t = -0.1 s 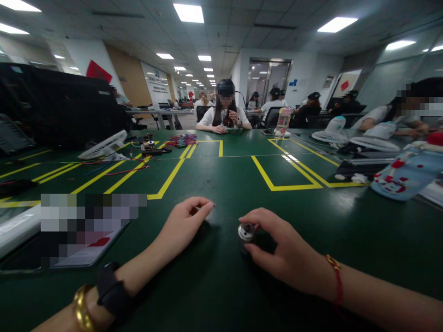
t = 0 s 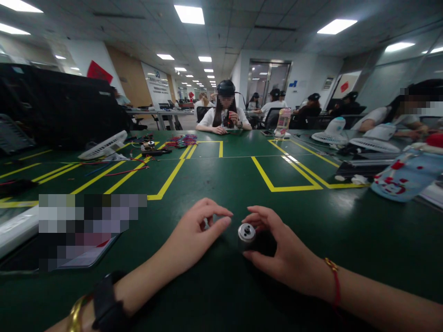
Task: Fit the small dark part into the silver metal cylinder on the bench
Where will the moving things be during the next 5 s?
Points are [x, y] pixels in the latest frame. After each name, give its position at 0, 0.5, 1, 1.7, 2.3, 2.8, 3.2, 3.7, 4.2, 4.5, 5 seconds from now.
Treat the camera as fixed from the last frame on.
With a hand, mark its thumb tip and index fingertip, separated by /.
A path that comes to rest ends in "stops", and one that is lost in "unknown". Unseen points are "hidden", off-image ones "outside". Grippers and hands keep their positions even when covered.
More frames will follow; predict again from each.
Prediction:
silver metal cylinder: [246, 237] [252, 235] [276, 206] [323, 191] [323, 191] [323, 191] [323, 191] [246, 238] [248, 236] [253, 232] [280, 203]
small dark ring-shaped part: [247, 231] [239, 219] [241, 245] hidden hidden hidden hidden hidden [246, 223] [242, 242] [241, 245]
left hand: [229, 217]/[233, 216] [237, 220]/[239, 222] [216, 209]/[219, 210] [202, 200]/[204, 202] [202, 200]/[205, 203] [202, 201]/[205, 203] [203, 201]/[205, 204] [204, 200]/[207, 204] [243, 221]/[246, 222] [240, 243]/[242, 243] [215, 209]/[217, 211]
right hand: [252, 255]/[248, 210] [255, 250]/[246, 228] [273, 214]/[273, 200] [246, 247]/[235, 245] [326, 178]/[327, 183] [325, 180]/[327, 180] [316, 188]/[323, 181] [251, 253]/[236, 227] [250, 253]/[243, 215] [254, 245]/[248, 225] [276, 211]/[276, 199]

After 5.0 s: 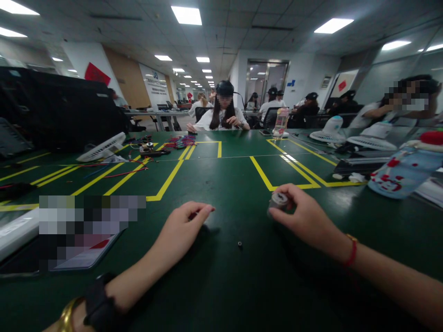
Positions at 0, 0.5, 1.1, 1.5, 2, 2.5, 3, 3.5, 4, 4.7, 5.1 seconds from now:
silver metal cylinder: [278, 203] [297, 197] [315, 191] [315, 191] [315, 191] [315, 191] [314, 191] [244, 232] [246, 232] [296, 191] [320, 193]
small dark ring-shaped part: [239, 244] [239, 244] hidden hidden hidden hidden hidden hidden [240, 214] [239, 247] [239, 247]
left hand: [213, 209]/[216, 212] [201, 200]/[205, 204] [203, 201]/[206, 205] [202, 202]/[206, 207] [203, 201]/[205, 206] [202, 202]/[205, 207] [203, 202]/[206, 206] [204, 202]/[207, 206] [238, 217]/[241, 216] [210, 206]/[213, 210] [207, 203]/[210, 207]
right hand: [274, 210]/[274, 198] [288, 192]/[290, 176] [316, 176]/[318, 181] [317, 178]/[320, 182] [315, 178]/[320, 179] [319, 180]/[321, 181] [311, 186]/[321, 183] [249, 248]/[241, 228] [249, 249]/[244, 218] [291, 198]/[295, 188] [269, 215]/[262, 197]

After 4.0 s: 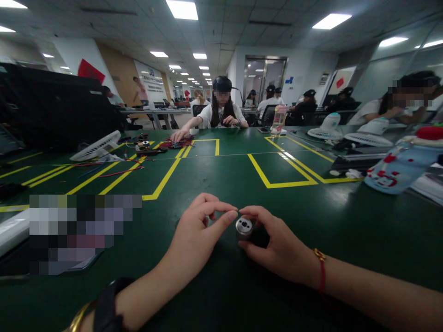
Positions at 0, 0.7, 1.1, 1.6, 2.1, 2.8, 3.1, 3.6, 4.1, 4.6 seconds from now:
silver metal cylinder: [244, 230] [293, 188] [317, 190] [317, 190] [317, 190] [305, 185] [246, 237] [244, 237] [254, 235] [313, 188]
small dark ring-shaped part: [237, 211] [237, 245] [237, 245] hidden hidden hidden hidden [243, 229] [238, 247] [238, 247]
left hand: [235, 215]/[238, 214] [207, 204]/[210, 208] [204, 201]/[207, 206] [204, 201]/[207, 207] [205, 203]/[208, 207] [204, 202]/[207, 207] [206, 203]/[209, 208] [241, 224]/[244, 225] [234, 238]/[236, 234] [204, 202]/[207, 207]
right hand: [246, 246]/[241, 216] [289, 194]/[292, 184] [267, 212]/[259, 194] [316, 174]/[317, 177] [319, 178]/[323, 179] [303, 182]/[307, 179] [254, 243]/[243, 225] [246, 256]/[240, 216] [255, 243]/[252, 225] [303, 185]/[314, 175]

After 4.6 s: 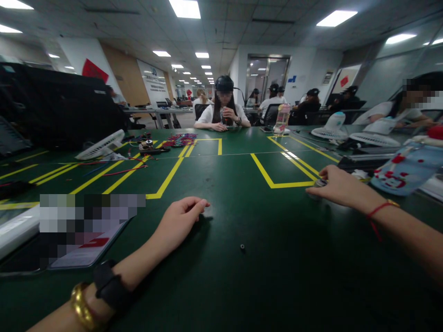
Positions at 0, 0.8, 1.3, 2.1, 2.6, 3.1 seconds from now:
silver metal cylinder: [318, 188] [319, 190] [319, 190] [319, 190] [319, 190] [283, 190]
right hand: [308, 186]/[319, 175] [332, 177]/[331, 179] unknown

